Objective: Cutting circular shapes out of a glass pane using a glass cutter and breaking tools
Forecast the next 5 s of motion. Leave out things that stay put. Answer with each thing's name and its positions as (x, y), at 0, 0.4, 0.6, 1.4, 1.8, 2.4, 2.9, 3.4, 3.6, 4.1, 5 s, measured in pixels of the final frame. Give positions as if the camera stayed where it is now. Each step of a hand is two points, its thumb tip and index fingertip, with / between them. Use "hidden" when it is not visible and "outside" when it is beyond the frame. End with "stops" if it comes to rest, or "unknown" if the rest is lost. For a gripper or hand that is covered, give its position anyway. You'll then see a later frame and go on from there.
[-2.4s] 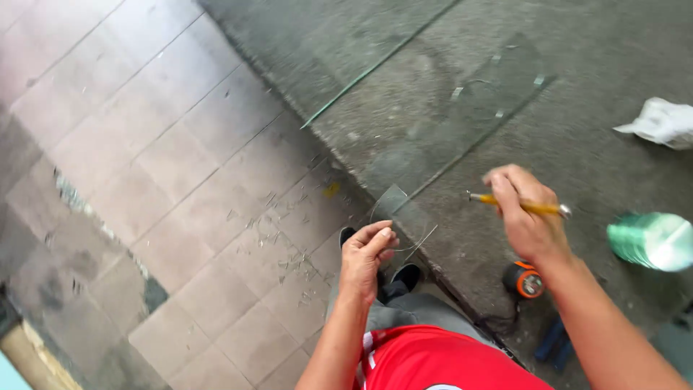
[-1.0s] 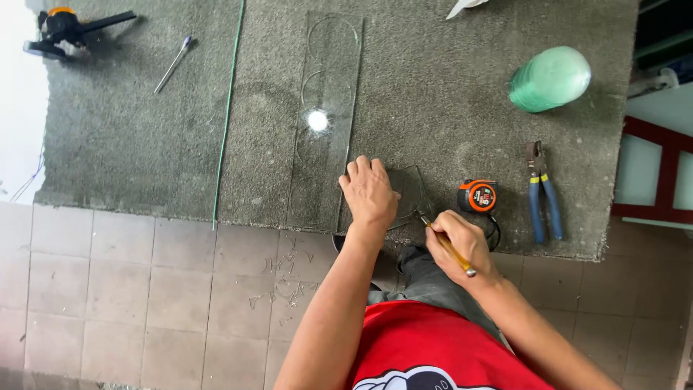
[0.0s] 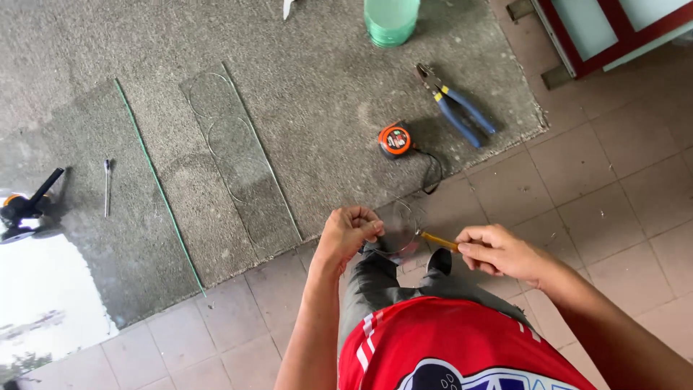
yellow-handled glass cutter: (453, 246) (490, 258) (512, 261) (500, 228) (496, 223) (365, 140) (337, 59) stops
blue-handled pliers: (449, 100) (449, 100) (449, 100) (449, 100) (449, 100) (449, 100) (445, 95) (476, 164) (454, 232) (424, 231) (423, 230)
small round glass piece: (394, 230) (433, 232) (441, 236) (461, 255) (443, 237) (359, 222) (357, 190) (368, 190) stops
left hand: (384, 225)/(382, 222) (428, 241)/(422, 238) (445, 243)/(440, 242) (468, 257)/(466, 253) (436, 239)/(436, 236) (351, 225)/(348, 216) (350, 183)/(349, 171) (367, 191)/(346, 172) (367, 189)/(342, 168) (370, 192)/(341, 165) (373, 190)/(341, 163)
right hand: (460, 245)/(463, 257) (510, 262)/(507, 271) (537, 272)/(532, 281) (531, 242)/(526, 245) (519, 235)/(514, 233) (381, 144)/(370, 133) (445, 133)/(470, 106) (478, 181)/(479, 185) (466, 246)/(462, 248) (441, 247)/(436, 246) (439, 243)/(438, 244)

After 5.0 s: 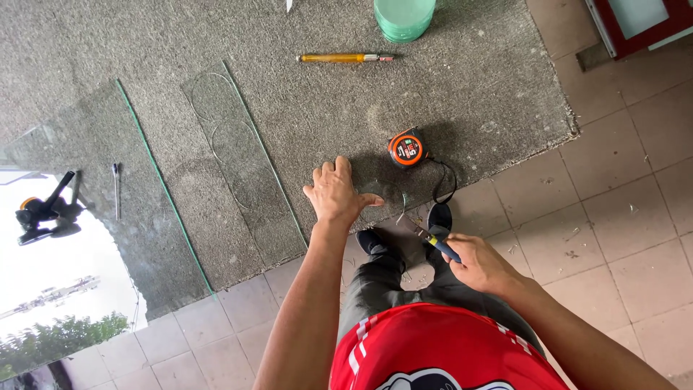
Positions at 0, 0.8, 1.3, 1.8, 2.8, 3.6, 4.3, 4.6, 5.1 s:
yellow-handled glass cutter: (345, 57) (345, 57) (345, 57) (347, 57) (312, 162) (285, 166) (299, 185) (302, 193) (282, 188)
blue-handled pliers: (434, 241) (491, 252) (518, 134) hidden hidden hidden hidden hidden hidden
glass strip scored with circles: (244, 160) (244, 160) (244, 160) (244, 160) (246, 170) (243, 173) (241, 177) (238, 180) (235, 186)
small round glass piece: (381, 199) (383, 196) (355, 131) stops
left hand: (381, 203)/(348, 173) (380, 201)/(355, 183) (335, 127)/(319, 125) (305, 271)/(300, 278) (283, 250)/(294, 265) (283, 248)/(290, 265) stops
right hand: (450, 255)/(449, 257) (501, 277)/(492, 267) (516, 164)/(528, 148) (386, 91)/(370, 76) (283, 201)/(282, 200) (242, 208)/(262, 212) (266, 222)/(269, 218) (268, 228)/(274, 221) (254, 230)/(258, 226)

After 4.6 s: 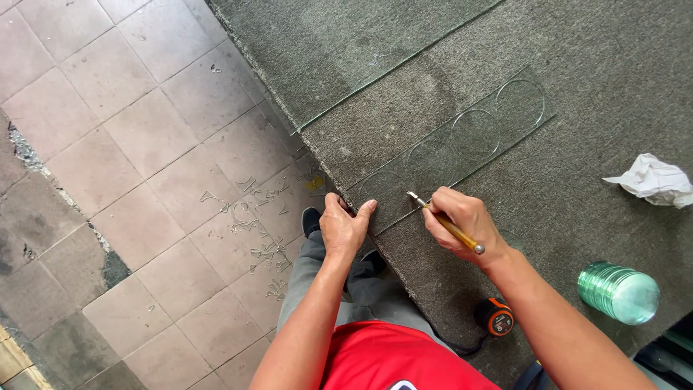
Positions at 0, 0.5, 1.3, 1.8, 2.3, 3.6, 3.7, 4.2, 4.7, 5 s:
yellow-handled glass cutter: (446, 223) (446, 202) (441, 197) (498, 140) (522, 110) (502, 353) (492, 356) (466, 331) (462, 328) (462, 345)
left hand: (372, 202)/(348, 208) (371, 204)/(346, 208) (370, 206)/(345, 210) (368, 209)/(349, 209) (356, 207)/(345, 208) (424, 278)/(417, 272) (423, 275)/(408, 269) (428, 258)/(431, 232) (430, 258)/(432, 226) (431, 262)/(432, 232)
right hand: (424, 210)/(437, 219) (424, 198)/(431, 203) (418, 190)/(426, 195) (506, 144)/(500, 111) (528, 118)/(528, 106) (485, 327)/(486, 326) (477, 330)/(479, 332) (464, 312)/(467, 318) (458, 306)/(463, 319) (453, 330)/(459, 335)

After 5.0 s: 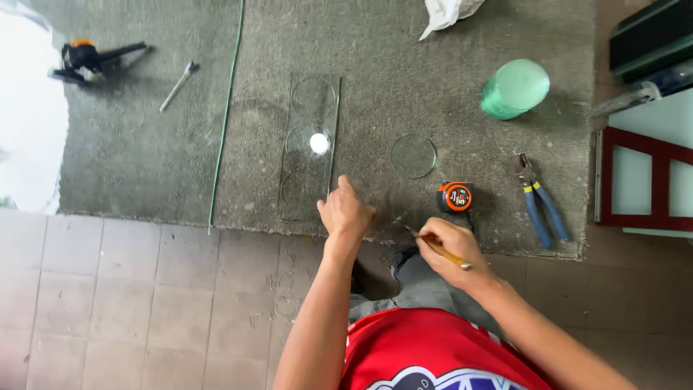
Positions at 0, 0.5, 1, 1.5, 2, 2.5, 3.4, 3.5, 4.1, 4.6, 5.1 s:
yellow-handled glass cutter: (436, 246) (458, 318) (490, 354) (527, 375) (526, 371) (525, 381) (528, 355) (531, 357) (535, 361) (479, 295) (340, 63)
small round glass piece: (381, 214) (408, 266) (450, 298) (464, 321) (466, 327) (464, 325) (484, 343) (480, 344) (415, 179) (409, 154) (409, 154)
left hand: (376, 214)/(354, 195) (394, 261)/(391, 260) (436, 309)/(432, 306) (456, 326)/(451, 323) (460, 327)/(453, 318) (459, 318)/(451, 315) (480, 342)/(473, 335) (473, 341)/(467, 333) (405, 184)/(407, 181) (365, 208)/(352, 194) (281, 269)/(276, 268)
right hand: (422, 243)/(428, 241) (465, 317)/(464, 328) (491, 356)/(487, 368) (531, 377)/(527, 389) (531, 376)/(525, 385) (533, 387)/outside (509, 352)/(509, 359) (510, 356)/(510, 364) (513, 353)/(506, 347) (459, 296)/(454, 297) (333, 90)/(344, 71)

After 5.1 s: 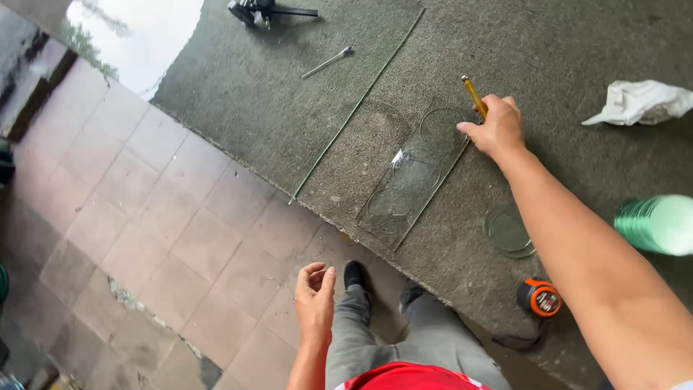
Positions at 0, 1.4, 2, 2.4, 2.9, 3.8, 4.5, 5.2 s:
yellow-handled glass cutter: (481, 106) (433, 226) (419, 237) (429, 251) (381, 216) (399, 213) (517, 265) (501, 339)
glass strip scored with circles: (418, 175) (403, 189) (403, 190) (403, 191) (388, 200) (383, 207) (397, 196) (397, 196)
small round glass piece: hidden hidden hidden hidden hidden hidden (404, 266) (450, 266)
left hand: (332, 270)/(327, 266) (363, 242)/(361, 248) (362, 241)/(360, 247) (361, 241)/(360, 246) (358, 246)/(357, 250) (354, 252)/(355, 253) (400, 281)/(394, 273) (417, 268)/(405, 253)
right hand: (460, 128)/(479, 115) (407, 225)/(410, 228) (397, 233)/(406, 235) (404, 242)/(418, 247) (362, 214)/(372, 217) (390, 213)/(379, 189) (497, 244)/(491, 259) (486, 317)/(492, 322)

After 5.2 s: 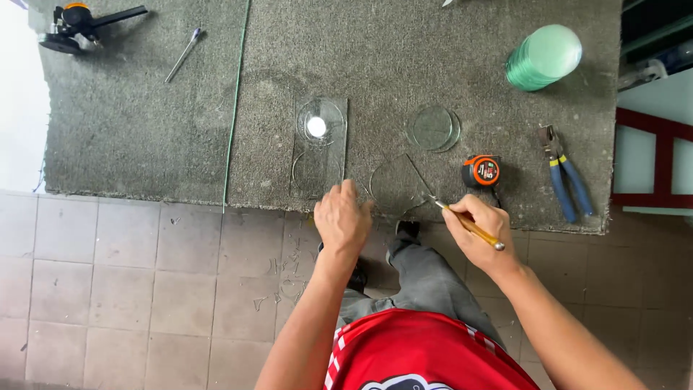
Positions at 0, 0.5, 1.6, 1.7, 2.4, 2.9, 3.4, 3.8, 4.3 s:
yellow-handled glass cutter: (467, 222) (449, 223) (456, 298) (462, 301) (492, 307) (485, 335) (405, 163) (337, 90) (355, 124)
glass strip scored with circles: (319, 148) (319, 148) (319, 148) (319, 148) (319, 148) (319, 148) (319, 148) (323, 149) (321, 173)
small round glass piece: (397, 186) (404, 188) (427, 253) (429, 257) (445, 265) (425, 132) (424, 129) hidden hidden
left hand: (373, 205)/(356, 198) (394, 195)/(375, 168) (405, 244)/(403, 240) (411, 250)/(409, 246) (427, 241)/(423, 239) (410, 142)/(405, 132) (283, 277)/(281, 271) (300, 254)/(298, 251) (311, 215)/(311, 222)
right hand: (447, 212)/(454, 213) (432, 209)/(441, 214) (461, 299)/(457, 311) (466, 302)/(461, 314) (491, 314)/(485, 322) (481, 342)/(480, 357) (393, 182)/(396, 178) (336, 112)/(345, 97) (337, 127)/(340, 141)

